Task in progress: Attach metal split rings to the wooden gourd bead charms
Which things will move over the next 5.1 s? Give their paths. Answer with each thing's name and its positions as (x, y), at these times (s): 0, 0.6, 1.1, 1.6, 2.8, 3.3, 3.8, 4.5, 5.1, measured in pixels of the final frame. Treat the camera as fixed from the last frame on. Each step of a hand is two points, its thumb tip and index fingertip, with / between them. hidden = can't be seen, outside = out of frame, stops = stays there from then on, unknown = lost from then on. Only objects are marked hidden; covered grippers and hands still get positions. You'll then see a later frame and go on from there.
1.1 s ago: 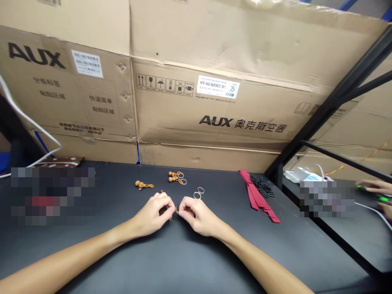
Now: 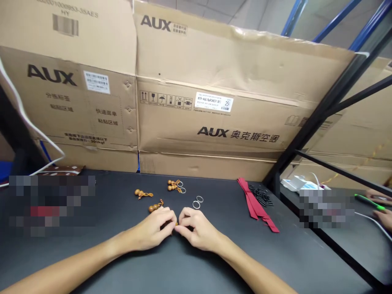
wooden gourd bead charm: (170, 226) (170, 228) (170, 227) (169, 224) hidden (152, 202) stops
wooden gourd bead charm: (173, 188) (173, 188) (173, 188) (173, 188) (173, 188) (177, 200) (181, 215) (179, 216) (171, 224)
metal split ring: (178, 222) (178, 225) (178, 223) (178, 221) (193, 201) (196, 200) (201, 200) stops
metal split ring: (183, 190) (183, 190) (183, 190) (183, 190) (183, 190) (184, 190) (189, 215) (187, 215) (184, 215)
left hand: (175, 222)/(172, 231) (175, 215)/(171, 225) (175, 216)/(172, 226) (175, 214)/(171, 224) (164, 205)/(163, 208) (179, 197)/(184, 190) (176, 219)/(184, 221) (176, 211)/(180, 209) (181, 214)/(181, 216)
right hand: (177, 228)/(179, 237) (178, 231)/(176, 243) (176, 226)/(180, 236) (178, 226)/(179, 240) (192, 204)/(194, 208) (196, 203)/(195, 202) (183, 218)/(183, 216) (183, 222)/(183, 223) (185, 219)/(187, 223)

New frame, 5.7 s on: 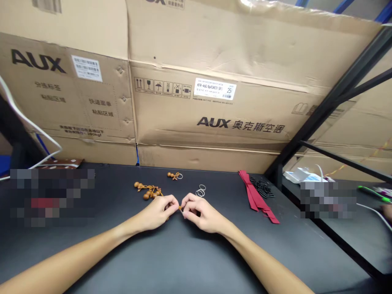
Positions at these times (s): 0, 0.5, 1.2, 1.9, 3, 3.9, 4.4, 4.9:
wooden gourd bead charm: (179, 208) (181, 207) (178, 207) (175, 208) (169, 211) (166, 211) (167, 212) (180, 208)
metal split ring: (183, 205) (184, 203) (182, 199) (181, 207) (180, 206) (179, 206) (178, 207) (188, 198)
left hand: (179, 206)/(177, 212) (178, 205)/(177, 211) (176, 204)/(179, 209) (177, 201)/(177, 206) (179, 199)/(178, 204) (177, 199)/(176, 203) (179, 200)/(177, 204) (180, 203)/(178, 208)
right hand: (185, 214)/(188, 220) (184, 207)/(183, 212) (183, 207)/(177, 204) (180, 208)/(181, 218) (180, 206)/(179, 213) (180, 208)/(177, 214) (179, 212)/(176, 214) (180, 211)/(180, 219)

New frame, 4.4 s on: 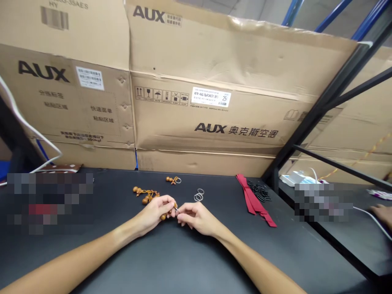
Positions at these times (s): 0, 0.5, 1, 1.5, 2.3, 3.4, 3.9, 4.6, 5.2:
wooden gourd bead charm: (166, 216) (178, 212) hidden hidden (153, 195) stops
wooden gourd bead charm: (170, 180) (170, 180) (170, 180) (176, 184) (176, 211) (174, 214) (171, 215) (173, 210) (175, 206)
metal split ring: (177, 211) (187, 202) (194, 196) stops
metal split ring: (178, 180) (178, 180) (178, 180) (180, 184) (182, 215) (179, 208) (176, 210) (180, 210) (179, 209)
left hand: (177, 204)/(176, 208) (179, 207)/(177, 212) (157, 195)/(164, 193) (178, 191)/(179, 192) (176, 210)/(181, 211) (178, 208)/(177, 216) (176, 205)/(176, 214) (178, 209)/(179, 217) (176, 206)/(176, 215)
right hand: (178, 216)/(175, 219) (179, 215)/(179, 223) (196, 200)/(194, 203) (192, 201)/(190, 202) (186, 210)/(183, 212) (179, 205)/(181, 213) (177, 213)/(178, 216) stops

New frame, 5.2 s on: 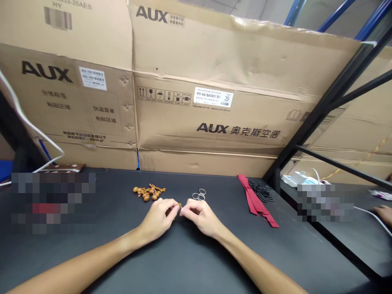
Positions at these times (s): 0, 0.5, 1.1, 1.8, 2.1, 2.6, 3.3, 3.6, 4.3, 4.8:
wooden gourd bead charm: (178, 206) (164, 196) (157, 189) (156, 190) (156, 190) (156, 190) (156, 190) (156, 190) (156, 190) (164, 197)
metal split ring: (182, 209) (195, 195) (198, 193) (201, 191) (201, 191) (201, 191) (201, 191) (201, 191) (201, 191) (191, 198)
left hand: (178, 206)/(179, 215) (167, 198)/(164, 195) (161, 190)/(163, 186) unknown
right hand: (181, 211)/(181, 219) (196, 199)/(196, 201) (193, 190)/(187, 185) (186, 232)/(182, 204) unknown

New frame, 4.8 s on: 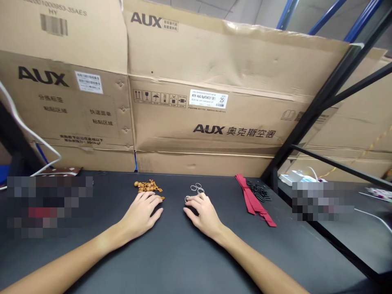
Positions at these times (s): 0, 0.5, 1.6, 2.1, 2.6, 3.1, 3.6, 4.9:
wooden gourd bead charm: (160, 198) (166, 201) (164, 206) (164, 207) (164, 208) (165, 209) (164, 212) (164, 215)
metal split ring: (188, 199) (187, 198) (188, 205) (186, 208) (184, 204) (181, 208) (177, 206) (173, 210)
left hand: (162, 208)/(164, 204) (167, 201)/(170, 200) (166, 204)/(164, 208) (166, 204)/(164, 208) (166, 204)/(164, 208) (167, 205)/(165, 210) (167, 206)/(166, 209) (170, 207)/(167, 212)
right hand: (186, 208)/(185, 206) (186, 197)/(184, 196) (188, 205)/(186, 200) (187, 203)/(188, 206) (188, 201)/(187, 204) (184, 206)/(184, 207) (177, 209)/(179, 206) (173, 219)/(177, 216)

